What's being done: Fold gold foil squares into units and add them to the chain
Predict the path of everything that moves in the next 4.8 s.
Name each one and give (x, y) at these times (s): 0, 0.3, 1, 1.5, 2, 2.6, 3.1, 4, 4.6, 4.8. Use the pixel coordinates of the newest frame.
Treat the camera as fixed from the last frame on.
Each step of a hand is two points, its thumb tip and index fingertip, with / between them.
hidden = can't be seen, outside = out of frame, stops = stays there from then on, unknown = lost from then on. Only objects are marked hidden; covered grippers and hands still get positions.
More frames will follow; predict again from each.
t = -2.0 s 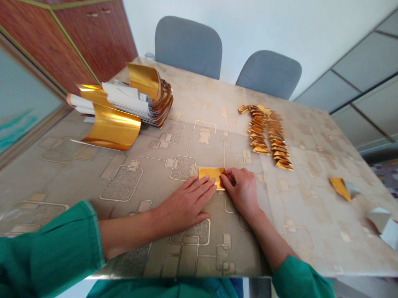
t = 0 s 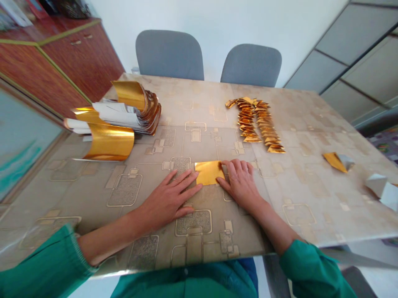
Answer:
left hand: (195, 209)/(202, 187) (199, 193)/(201, 189) (202, 191)/(207, 186) (203, 189)/(204, 184) (202, 182)/(202, 183) (201, 181)/(201, 178) (201, 174)/(200, 170) (202, 173)/(202, 172) (210, 186)/(214, 177) (206, 199)/(211, 180)
right hand: (218, 177)/(221, 165) (219, 176)/(221, 166) (217, 188)/(213, 187) (226, 184)/(224, 182) (216, 184)/(214, 182) (219, 179)/(217, 181) (217, 172)/(217, 175) stops

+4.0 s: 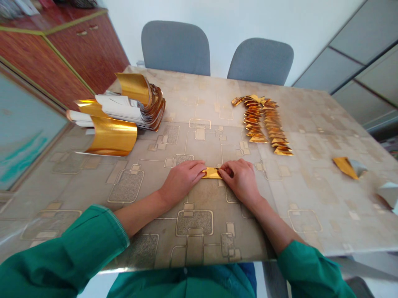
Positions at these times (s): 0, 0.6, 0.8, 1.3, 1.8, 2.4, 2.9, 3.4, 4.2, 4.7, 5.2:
left hand: (205, 172)/(205, 171) (213, 186)/(217, 177) (209, 199)/(214, 180) (202, 198)/(208, 180) (201, 195)/(207, 180) (195, 189)/(199, 181) (200, 190)/(205, 180) (200, 181)/(203, 175) (202, 189)/(207, 181) (197, 181)/(197, 182) (200, 186)/(195, 184)
right hand: (220, 169)/(221, 173) (220, 169)/(223, 173) (221, 170)/(223, 173) (220, 171)/(218, 169) (221, 186)/(217, 182) (227, 186)/(223, 183) (222, 185)/(219, 184) (215, 173)/(213, 170) (218, 178)/(214, 181) (212, 184)/(212, 184) (213, 183)/(211, 184)

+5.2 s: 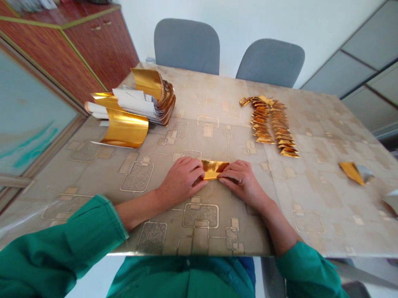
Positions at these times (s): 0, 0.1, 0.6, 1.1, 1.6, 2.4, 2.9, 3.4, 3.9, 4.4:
left hand: (207, 181)/(202, 179) (207, 182)/(202, 178) (207, 174)/(203, 175) (206, 172)/(200, 172) (207, 171)/(199, 172) (219, 198)/(222, 178) (218, 204)/(217, 178) (216, 203)/(218, 178) (215, 201)/(217, 176) (201, 194)/(205, 175)
right hand: (219, 179)/(217, 180) (221, 178)/(218, 179) (225, 176)/(223, 178) (224, 172)/(227, 177) (224, 171)/(229, 176) (224, 171)/(228, 175) (225, 171)/(228, 176) (225, 171)/(228, 175) (220, 190)/(217, 176) (221, 187)/(218, 176)

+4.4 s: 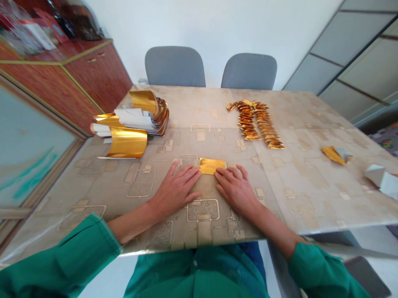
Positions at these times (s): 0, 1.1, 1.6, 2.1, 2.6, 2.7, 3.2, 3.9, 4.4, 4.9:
left hand: (201, 192)/(202, 174) (203, 189)/(206, 175) (205, 189)/(206, 174) (205, 177)/(206, 175) (204, 176)/(204, 177) (204, 177)/(205, 179) (203, 180)/(201, 184) (209, 186)/(212, 178) (207, 184)/(210, 180) (206, 186)/(209, 186)
right hand: (218, 184)/(214, 174) (215, 186)/(215, 175) (217, 173)/(216, 171) (222, 163)/(221, 160) (219, 162)/(218, 165) (220, 163)/(219, 165) (218, 175)/(217, 177) (213, 189)/(214, 178) (227, 183)/(222, 177) (220, 174)/(221, 170)

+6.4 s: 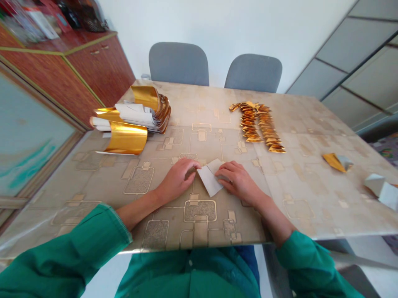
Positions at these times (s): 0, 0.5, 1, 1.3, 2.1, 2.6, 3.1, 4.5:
small gold foil square with white back: (212, 176) (214, 175) (214, 174) (216, 173) (216, 173) (216, 173) (216, 170) (214, 168)
left hand: (197, 172)/(202, 171) (206, 175)/(209, 175) (212, 175)/(214, 156) (214, 175)/(212, 169) (208, 203)/(219, 184) (209, 210)/(220, 190) (209, 177)/(211, 175) (210, 176)/(209, 176)
right hand: (218, 180)/(216, 178) (217, 180)/(214, 178) (218, 175)/(219, 181) (218, 178)/(219, 174) (222, 180)/(223, 176) (222, 180)/(222, 177) (221, 182)/(218, 183) (211, 186)/(214, 180)

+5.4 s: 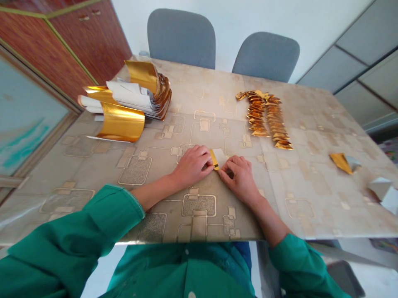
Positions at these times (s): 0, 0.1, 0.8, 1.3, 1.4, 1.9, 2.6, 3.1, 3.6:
left hand: (212, 166)/(209, 166) (211, 165)/(209, 166) (211, 166)/(205, 165) (211, 165)/(212, 165) (211, 172)/(214, 173) (208, 175)/(213, 172) (206, 175)/(214, 172) (213, 168)/(210, 169) (208, 171)/(206, 170)
right hand: (219, 170)/(224, 174) (219, 169)/(224, 174) (218, 170)/(221, 170) (218, 170)/(218, 169) (219, 170)/(219, 169) (222, 178)/(217, 177) (225, 178)/(218, 176) (218, 174)/(217, 171) (220, 173)/(218, 176)

